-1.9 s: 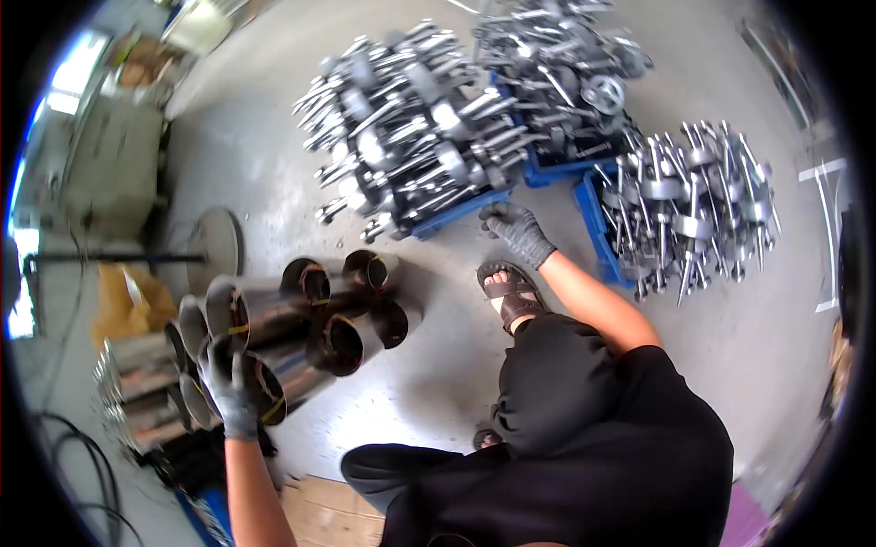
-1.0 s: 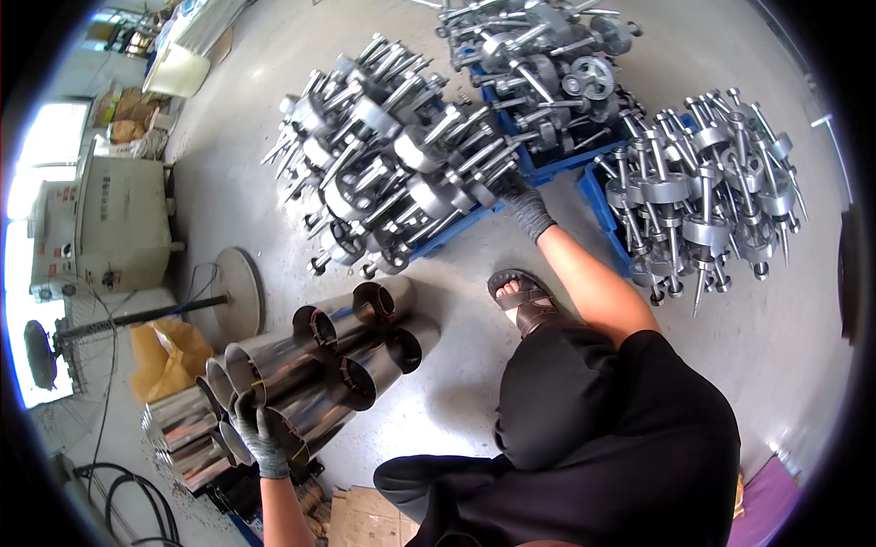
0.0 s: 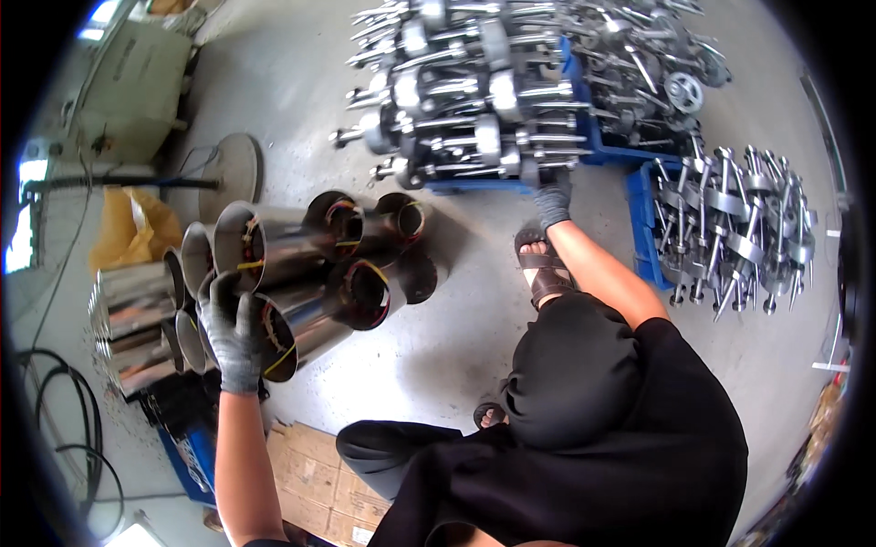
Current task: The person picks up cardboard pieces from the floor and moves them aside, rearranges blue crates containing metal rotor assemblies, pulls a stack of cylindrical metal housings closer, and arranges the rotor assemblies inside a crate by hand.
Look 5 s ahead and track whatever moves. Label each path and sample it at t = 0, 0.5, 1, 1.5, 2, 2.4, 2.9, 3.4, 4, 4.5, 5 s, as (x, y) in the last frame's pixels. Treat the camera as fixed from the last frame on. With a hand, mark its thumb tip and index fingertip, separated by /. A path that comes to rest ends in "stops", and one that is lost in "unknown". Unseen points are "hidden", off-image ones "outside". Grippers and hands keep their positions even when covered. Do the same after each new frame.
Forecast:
blue crate stacked with metal rotors: (472, 103) (441, 106) (441, 99) stops
left hand: (248, 295)/(235, 275) (229, 306)/(221, 291) (217, 306)/(213, 290) (214, 306)/(209, 287) (220, 306)/(213, 294) (226, 304)/(220, 290) (229, 301)/(194, 273) (542, 210)/(549, 163) (507, 128)/(512, 89) (495, 127)/(510, 93) (492, 126)/(506, 93)
right hand: (555, 165)/(548, 154) (504, 209)/(512, 181) (534, 181)/(539, 174) (544, 199)/(545, 195) (540, 206)/(541, 203) (559, 196)/(561, 188) (558, 198)/(563, 176) (559, 195)/(561, 170) (572, 154)/(568, 136) (566, 147)/(561, 131) (546, 156)/(540, 149)

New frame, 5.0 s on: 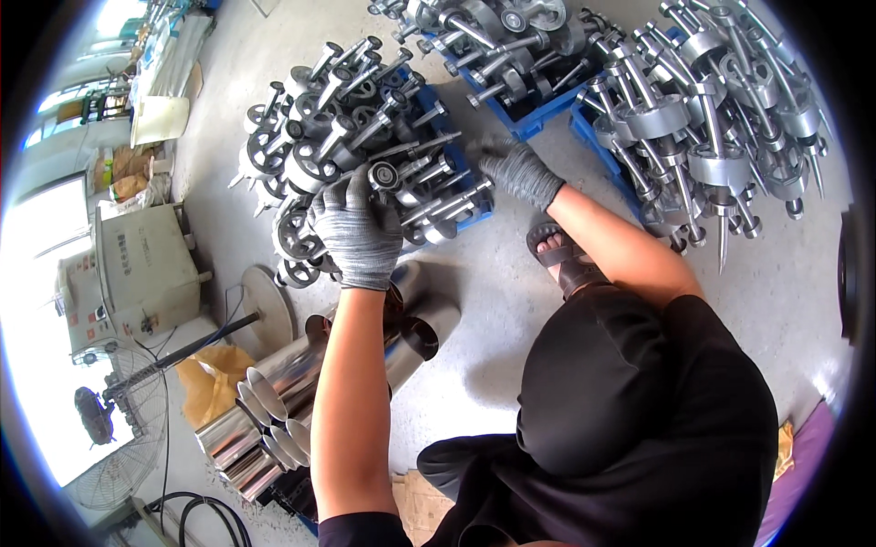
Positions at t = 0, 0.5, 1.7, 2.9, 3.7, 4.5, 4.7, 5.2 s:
right hand: (476, 161)/(468, 157) (476, 156)/(468, 147) (431, 149)/(414, 135) (437, 106)/(427, 96) (429, 76)/(424, 76) (391, 83)/(375, 66) (364, 110)/(350, 88) (396, 56)/(387, 52)

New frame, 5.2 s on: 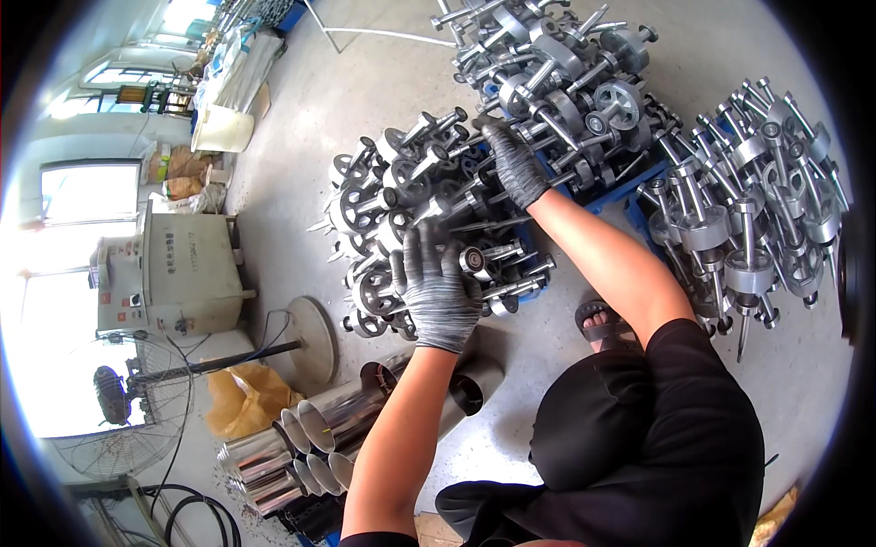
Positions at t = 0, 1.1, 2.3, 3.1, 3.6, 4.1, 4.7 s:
left hand: (464, 272)/(454, 244) (467, 269)/(455, 243) (461, 272)/(451, 241) (466, 263)/(449, 232) (451, 276)/(434, 235) (465, 268)/(447, 225) (471, 268)/(457, 245)
right hand: (483, 130)/(473, 123) (456, 127)/(453, 112) (518, 183)/(514, 171) (567, 260)/(566, 252) (573, 323)/(560, 354) (570, 323)/(570, 335) (576, 322)/(573, 329)

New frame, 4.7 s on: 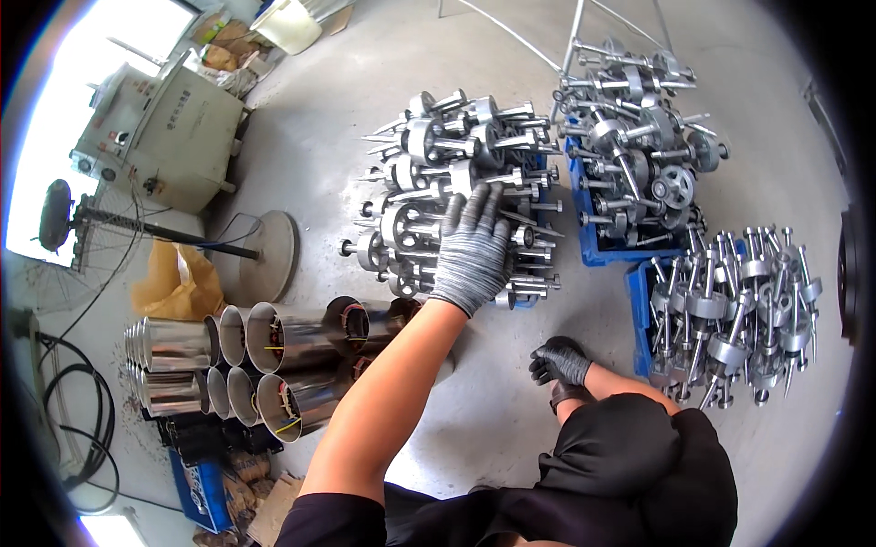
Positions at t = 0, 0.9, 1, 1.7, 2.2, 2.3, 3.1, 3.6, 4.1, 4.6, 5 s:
left hand: (502, 249)/(499, 223) (517, 240)/(513, 218) (512, 241)/(510, 216) (496, 394)/(498, 377) (439, 214)/(418, 196) (458, 216)/(434, 190) (473, 254)/(449, 217) (457, 257)/(437, 213) (349, 278)/(336, 257) (356, 275)/(340, 257) (405, 302)/(388, 295)
right hand: (537, 350)/(531, 356) (568, 319)/(549, 332) (597, 290)/(562, 286) (414, 204)/(406, 159) (410, 171)/(400, 133) (415, 162)/(415, 127) (415, 160)/(411, 139) (414, 153)/(408, 136) (426, 153)/(411, 137) (402, 154)/(408, 143) (417, 151)/(412, 140)

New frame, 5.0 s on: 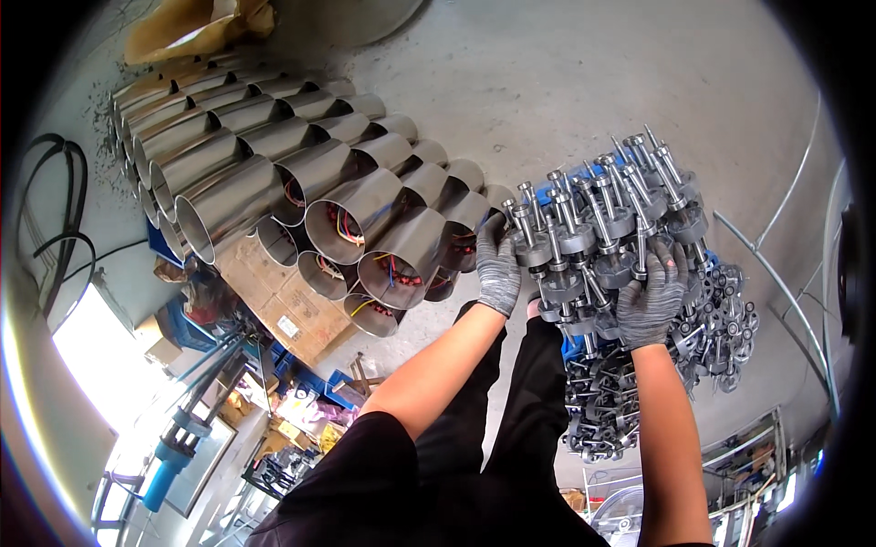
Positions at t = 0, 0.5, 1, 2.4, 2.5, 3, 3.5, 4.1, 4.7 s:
left hand: (506, 239)/(498, 215) (504, 261)/(505, 243) (618, 376)/(620, 371) (620, 394)/(630, 384) (625, 396)/(636, 385) (620, 396)/(630, 387) (619, 394)/(628, 383) (622, 394)/(631, 383) (626, 394)/(635, 382)
right hand: (638, 278)/(651, 250) (643, 276)/(654, 251) (651, 277)/(663, 250) (545, 183)/(536, 188) (556, 181)/(549, 184) (566, 170)/(567, 167) (570, 173)/(567, 173) (566, 173)/(560, 175) (593, 140)/(590, 144)

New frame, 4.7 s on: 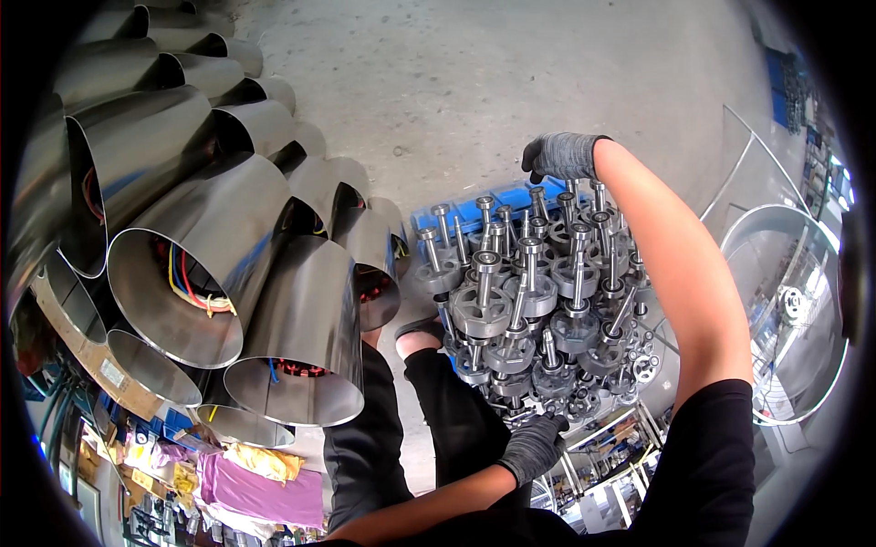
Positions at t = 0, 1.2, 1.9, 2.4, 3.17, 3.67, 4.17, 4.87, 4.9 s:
right hand: (541, 171)/(528, 172) (569, 173)/(560, 126) (584, 162)/(571, 140) (594, 180)/(588, 139) (588, 187)/(586, 139) (610, 180)/(617, 137) (575, 205)/(568, 141) (622, 197)/(631, 145) (627, 200)/(636, 149)

